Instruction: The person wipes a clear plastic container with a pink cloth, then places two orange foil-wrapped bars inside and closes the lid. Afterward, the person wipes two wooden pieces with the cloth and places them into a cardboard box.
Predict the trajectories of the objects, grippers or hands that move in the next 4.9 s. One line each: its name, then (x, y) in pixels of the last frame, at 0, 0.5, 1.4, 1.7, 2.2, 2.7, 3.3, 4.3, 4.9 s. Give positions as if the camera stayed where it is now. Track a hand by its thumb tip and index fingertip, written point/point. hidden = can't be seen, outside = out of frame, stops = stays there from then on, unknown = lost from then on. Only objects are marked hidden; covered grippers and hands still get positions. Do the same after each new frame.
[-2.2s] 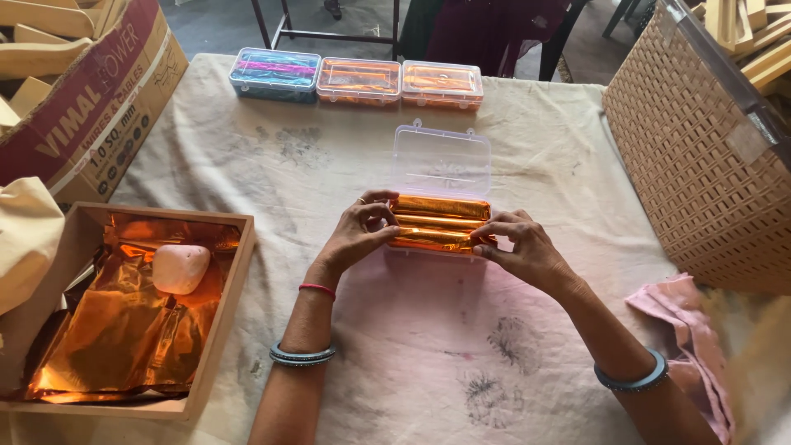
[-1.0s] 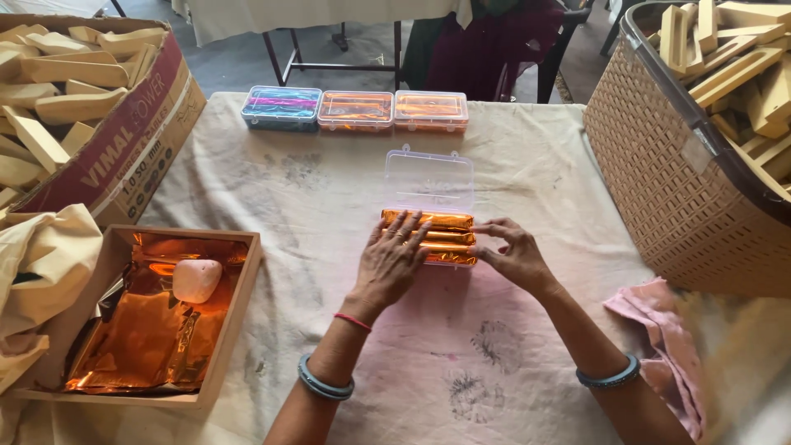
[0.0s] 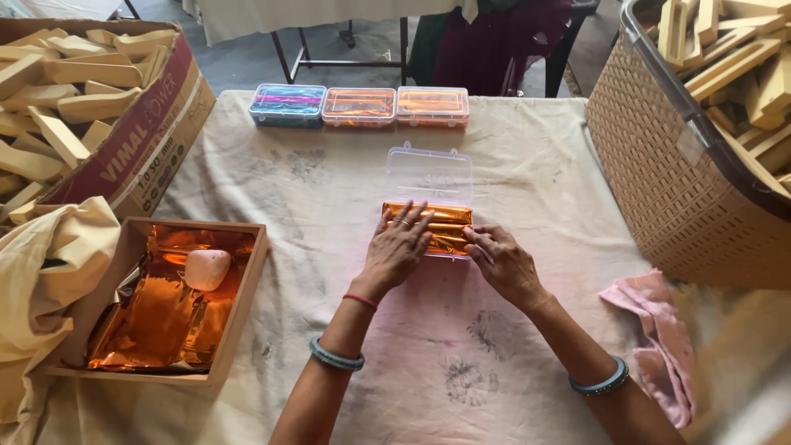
clear plastic container with hinged lid: (429, 222) (428, 225) (430, 230) (431, 231) (431, 230) (430, 236) (428, 235) (431, 230) (520, 139)
left hand: (428, 241)/(429, 215) (382, 236)/(375, 210) (383, 241)/(391, 216) (383, 242)/(390, 218) (373, 220)/(374, 205) (390, 234)/(381, 211) (385, 238)/(378, 212) (392, 231)/(397, 227) (385, 238)/(391, 231)
right hand: (469, 249)/(467, 229) (473, 243)/(472, 232) (481, 232)/(474, 219) (484, 226)/(473, 220) (505, 182)/(498, 193) (466, 245)/(464, 221) (461, 246)/(470, 221) (474, 243)/(476, 225) (556, 151)/(556, 141)

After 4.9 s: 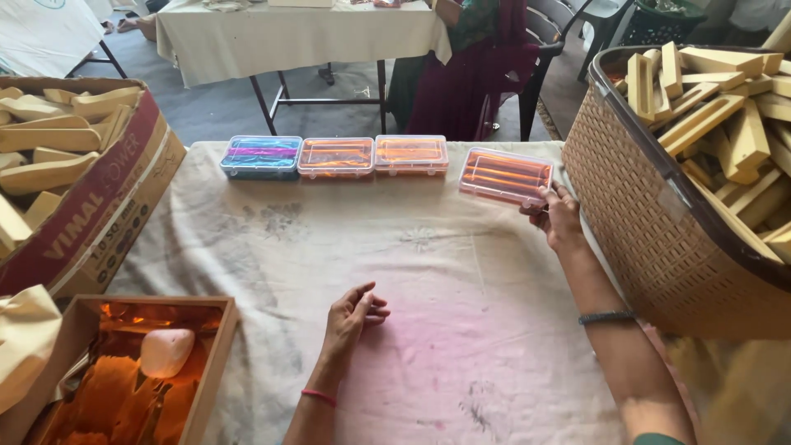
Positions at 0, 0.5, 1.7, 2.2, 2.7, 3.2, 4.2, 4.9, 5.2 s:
clear plastic container with hinged lid: (506, 177) (491, 156) (481, 153) (480, 154) (469, 150) stops
grooved wooden piece: hidden hidden hidden hidden hidden hidden hidden (767, 192) (729, 150)
left hand: (368, 292)/(374, 282) (369, 298)/(375, 287) (374, 304)/(379, 293) (376, 304)/(381, 293) (376, 301)/(380, 291) (376, 300)/(380, 288) (374, 301)/(377, 288) (375, 299)/(377, 286) (386, 294)/(390, 285)
right hand: (543, 188)/(542, 176) (525, 164)/(523, 155) (482, 177)/(496, 153) (517, 183)/(517, 155) (486, 191)/(515, 163) (501, 315)/(503, 282) outside/(748, 204) (772, 221)/(779, 174) (632, 248)/(650, 225)

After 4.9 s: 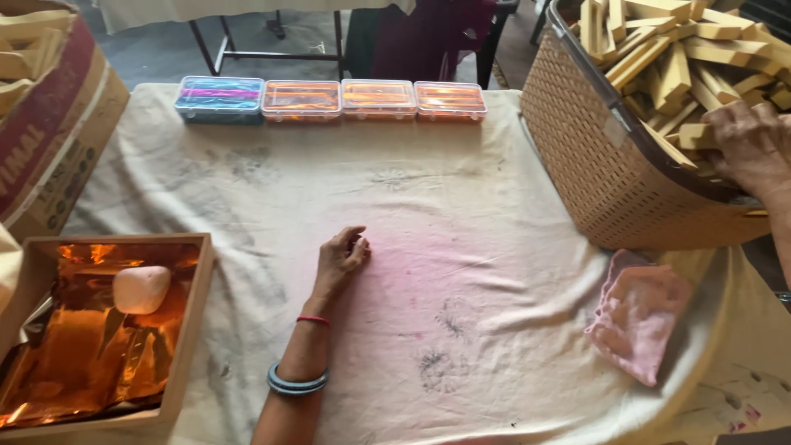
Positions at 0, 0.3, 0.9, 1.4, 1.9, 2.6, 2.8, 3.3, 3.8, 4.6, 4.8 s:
pink cloth: (638, 315) (638, 315) (638, 315) (621, 313) (427, 277) (388, 265) (391, 252) (362, 205) (363, 198) (343, 230) (347, 209)
grooved wooden piece: (700, 136) (677, 94) (399, 251) (395, 247) (385, 246) (373, 231) (375, 236) (378, 248) (380, 259) (358, 238) (371, 251)
left hand: (362, 238)/(363, 227) (373, 233)/(375, 226) (394, 236)/(409, 245) (380, 231)/(403, 245) (372, 230)/(385, 215) (363, 225)/(378, 208) (367, 224)/(379, 203) (333, 227)/(375, 206) (356, 229)/(379, 231) (343, 224)/(372, 213) (349, 220)/(379, 216)
right hand: (701, 161)/(710, 120) (594, 184)/(609, 164) (456, 194)/(470, 184) (607, 303)/(636, 274) (433, 242)/(433, 220) (383, 272)/(379, 267) (388, 255)/(387, 252) (382, 216)/(386, 186) (374, 216)/(373, 195) (351, 256)/(353, 231) (359, 225)/(355, 203)

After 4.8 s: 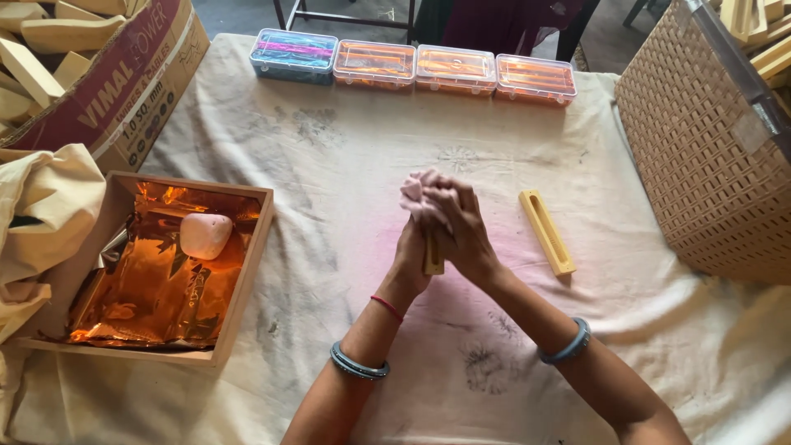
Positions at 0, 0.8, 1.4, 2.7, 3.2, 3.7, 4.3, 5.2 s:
pink cloth: (420, 194) (432, 226) (441, 203) (426, 191) (447, 186) (420, 255) (481, 202) (477, 206)
grooved wooden piece: (433, 241) (427, 223) (427, 229) (426, 227) (438, 218) (413, 196) (443, 219) (441, 227)
left hand: (414, 205)/(445, 205) (408, 199)/(438, 208) (418, 203)/(430, 190) (411, 196)/(435, 199) (422, 204)/(443, 207) (402, 203)/(422, 205) (434, 207)/(454, 221) (439, 216)/(452, 231)
right hand: (427, 212)/(426, 188) (441, 234)/(439, 231) (439, 233)/(437, 212) (421, 202)/(422, 189) (449, 193)/(448, 191) (421, 280)/(416, 266) (478, 214)/(474, 202) (474, 222)/(462, 208)

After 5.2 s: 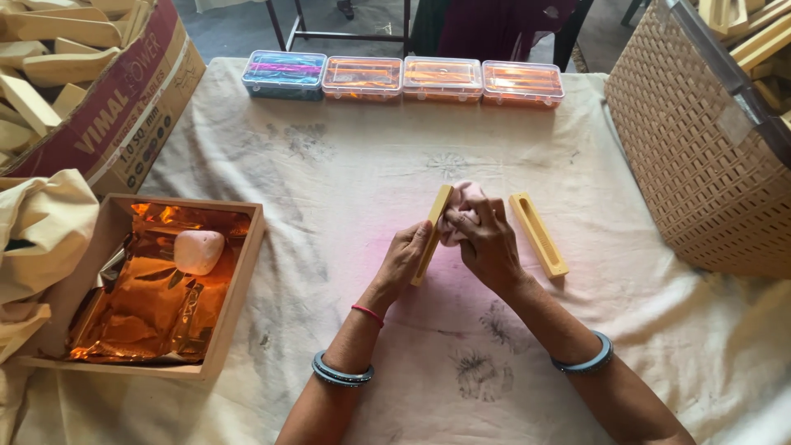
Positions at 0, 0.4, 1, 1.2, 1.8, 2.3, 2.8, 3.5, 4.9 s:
pink cloth: (460, 210) (445, 241) (423, 248) (471, 197) (416, 261) (468, 211) (473, 241) (414, 297) (460, 259)
grooved wooden piece: (431, 234) (409, 210) (433, 209) (443, 232) (393, 218) (435, 253) (438, 258) (379, 213) (366, 232)
grooved wooden piece: (539, 235) (539, 235) (539, 235) (539, 235) (539, 235) (539, 235) (539, 235) (539, 235) (426, 269)
left hand: (428, 223)/(442, 237) (402, 208)/(421, 216) (386, 209)/(427, 196) (443, 233)/(448, 215) (384, 210)/(402, 219) (435, 234)/(447, 244) (446, 242)/(449, 256) (396, 214)/(369, 192) (436, 228)/(443, 200)
right hand: (463, 227)/(450, 214) (424, 272)/(407, 248) (416, 261)/(417, 248) (468, 207)/(470, 204) (418, 279)/(405, 265) (472, 208)/(468, 199) (483, 206)/(461, 215) (405, 303)/(404, 286) (448, 237)/(444, 246)

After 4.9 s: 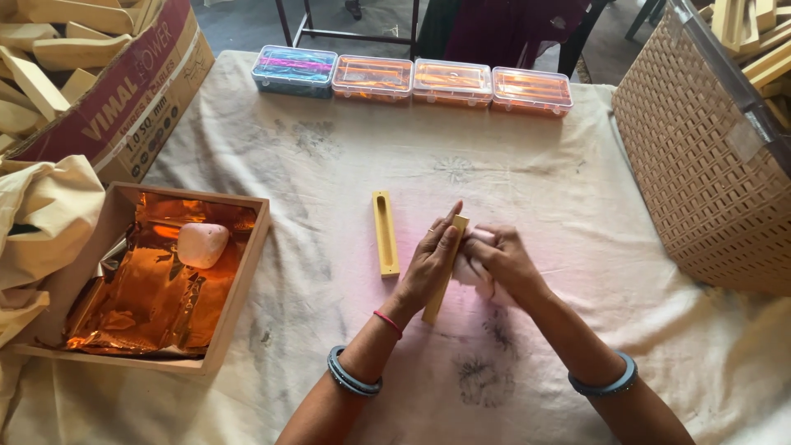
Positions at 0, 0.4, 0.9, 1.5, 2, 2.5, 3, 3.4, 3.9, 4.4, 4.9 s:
pink cloth: (476, 262) (481, 264) (450, 255) (449, 237) (475, 226) (427, 270) (523, 203) (477, 220) (470, 218) (489, 212) (493, 217)
grooved wooden piece: (445, 269) (443, 269) (425, 255) (438, 260) (450, 270) (397, 232) (474, 233) (462, 224) (459, 228) (453, 226) (464, 224)
left hand: (454, 229)/(461, 202) (454, 230)/(467, 211) (400, 204)/(424, 193) (428, 215)/(440, 194) (457, 224)/(472, 213) (362, 198)/(373, 197) (444, 224)/(451, 242) (445, 222)/(449, 250) (446, 225)/(445, 255) (435, 223)/(445, 240) (441, 224)/(447, 244)
right hand: (465, 239)/(459, 248) (471, 233)/(471, 229) (452, 249)/(458, 241) (449, 249)/(446, 236) (476, 233)/(474, 209) (411, 303)/(422, 255) (519, 206)/(529, 192) (457, 240)/(453, 222) (464, 233)/(458, 219) (484, 218)/(482, 208) (481, 219)/(485, 215)

